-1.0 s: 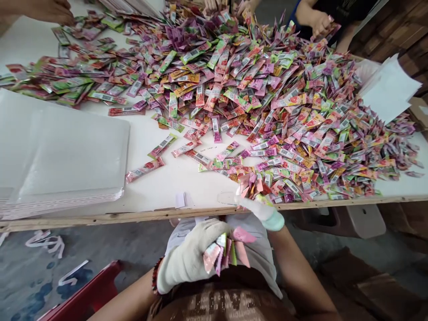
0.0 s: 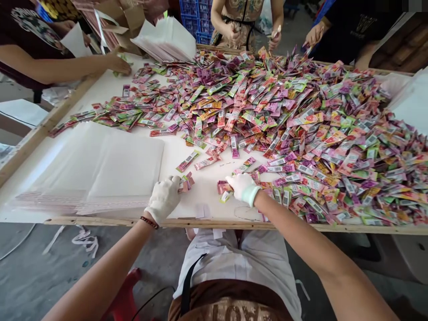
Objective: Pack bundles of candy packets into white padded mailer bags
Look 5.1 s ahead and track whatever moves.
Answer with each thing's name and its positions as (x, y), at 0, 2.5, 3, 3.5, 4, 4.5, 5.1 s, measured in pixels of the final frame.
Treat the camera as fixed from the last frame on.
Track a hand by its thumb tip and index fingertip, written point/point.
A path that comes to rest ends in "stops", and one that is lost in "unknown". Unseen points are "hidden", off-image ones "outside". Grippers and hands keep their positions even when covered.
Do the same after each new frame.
bundle of colorful candy packets: (225, 188) hidden (238, 193) (225, 198) (219, 198) (220, 192) (220, 199)
white padded mailer bag: (128, 167) (140, 173) (196, 174) (190, 186) (182, 184) (183, 187) (182, 180)
left hand: (176, 186)/(178, 184) (145, 190)/(146, 187) (219, 195)/(220, 192) (215, 190)/(218, 194) (216, 190)/(214, 193) (218, 183)/(215, 188) (216, 188)/(212, 190)

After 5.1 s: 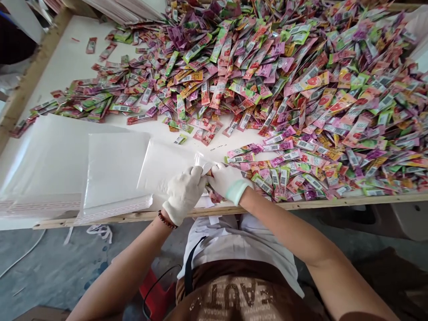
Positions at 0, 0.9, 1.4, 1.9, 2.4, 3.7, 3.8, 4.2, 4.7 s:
bundle of colorful candy packets: (211, 187) (223, 159) (223, 132) (214, 135) hidden hidden hidden hidden hidden
white padded mailer bag: (169, 171) (178, 158) (205, 147) (208, 152) (222, 158) (214, 207) (213, 205) (210, 213) (206, 224)
pink and orange candy packet: hidden hidden hidden hidden (240, 178) (279, 229) (270, 257) hidden hidden
left hand: (204, 176)/(201, 179) (186, 147)/(185, 159) (186, 128)/(181, 147) (190, 115)/(169, 129) (200, 129)/(190, 138) (211, 243)/(199, 254) (215, 248)/(206, 261) unknown
right hand: (207, 175)/(214, 173) (242, 148)/(239, 153) (236, 112)/(239, 112) (237, 119)/(231, 108) (241, 138)/(235, 122) (270, 222)/(275, 231) (260, 243)/(267, 251) unknown

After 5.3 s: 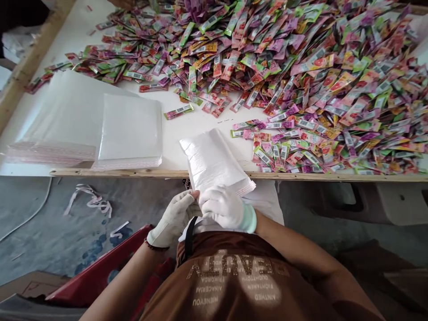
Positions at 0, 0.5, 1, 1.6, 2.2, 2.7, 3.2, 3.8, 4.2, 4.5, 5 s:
white padded mailer bag: (214, 166) (210, 170) (207, 158) (201, 160) hidden hidden hidden hidden hidden hidden hidden
bundle of colorful candy packets: hidden hidden hidden hidden hidden hidden (260, 140) (248, 114) (250, 137) (266, 126) (259, 140)
handful of pink and green candy packets: hidden hidden hidden hidden hidden hidden (252, 137) (215, 130) (219, 127) (229, 121) (231, 134)
left hand: (200, 195)/(201, 199) (180, 194)/(183, 181) (177, 173)/(178, 183) (181, 177)/(175, 190) unknown
right hand: (201, 218)/(203, 216) (261, 182)/(251, 174) (229, 158)/(226, 161) (214, 157)/(216, 146) (281, 144)/(284, 133) (262, 159)/(269, 140) (262, 142)/(265, 138) (243, 120)/(251, 113) (246, 142)/(252, 137) (265, 128)/(265, 126) (264, 143)/(260, 139)

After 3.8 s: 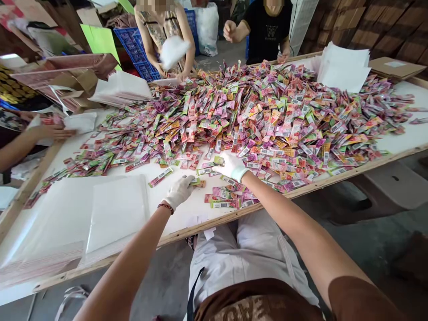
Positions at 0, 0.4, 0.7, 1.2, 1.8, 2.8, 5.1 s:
bundle of colorful candy packets: (218, 161) (228, 177) (237, 165) (237, 177) (239, 157) (229, 156) (229, 153)
handful of pink and green candy packets: (197, 183) (198, 180) (204, 173) (210, 181) (209, 160) (174, 181) (191, 181)
left hand: (193, 186)/(195, 181) (196, 184)/(199, 181) (206, 176)/(207, 170) (207, 185)/(209, 177) (206, 165)/(207, 157) (179, 181)/(178, 180) (197, 186)/(192, 185)
right hand: (214, 168)/(221, 159) (226, 183)/(230, 177) (236, 167)/(237, 164) (242, 179)/(238, 175) (239, 161)/(241, 153) (228, 159)/(231, 152) (222, 164)/(224, 160)

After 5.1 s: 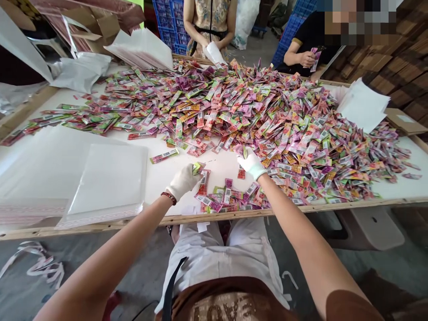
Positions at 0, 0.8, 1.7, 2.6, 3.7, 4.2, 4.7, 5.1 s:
bundle of colorful candy packets: (242, 152) hidden (213, 181) (222, 155) (212, 157) (198, 165) (194, 167) (195, 189)
handful of pink and green candy packets: (197, 169) (168, 151) (189, 177) (194, 144) (189, 182) (177, 165) hidden hidden
white padded mailer bag: (107, 182) (107, 182) (107, 182) (107, 182) (107, 182) (107, 182) (107, 182) (116, 180)
left hand: (202, 175)/(197, 173) (162, 157)/(164, 154) (183, 180)/(189, 172) (191, 147)/(192, 145) (184, 185)/(190, 175) (175, 172)/(174, 166) (183, 156)/(201, 160) (123, 199)/(129, 188)

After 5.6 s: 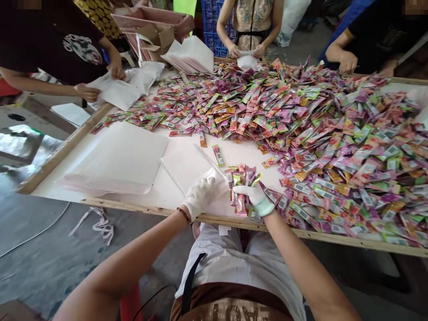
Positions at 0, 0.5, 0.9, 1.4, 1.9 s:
bundle of colorful candy packets: (242, 185) (221, 186) (220, 181) (221, 189) (221, 197)
white padded mailer bag: (189, 169) (190, 174) (185, 176) (184, 175) (180, 176)
left hand: (207, 187)/(210, 183) (213, 182)/(217, 184) (221, 177)/(221, 177) (218, 180)/(215, 183) (211, 179)/(207, 182)
right hand: (234, 189)/(234, 183) (223, 196)/(223, 185) (220, 192)/(221, 181) (217, 186)/(220, 180) (216, 184)/(218, 182)

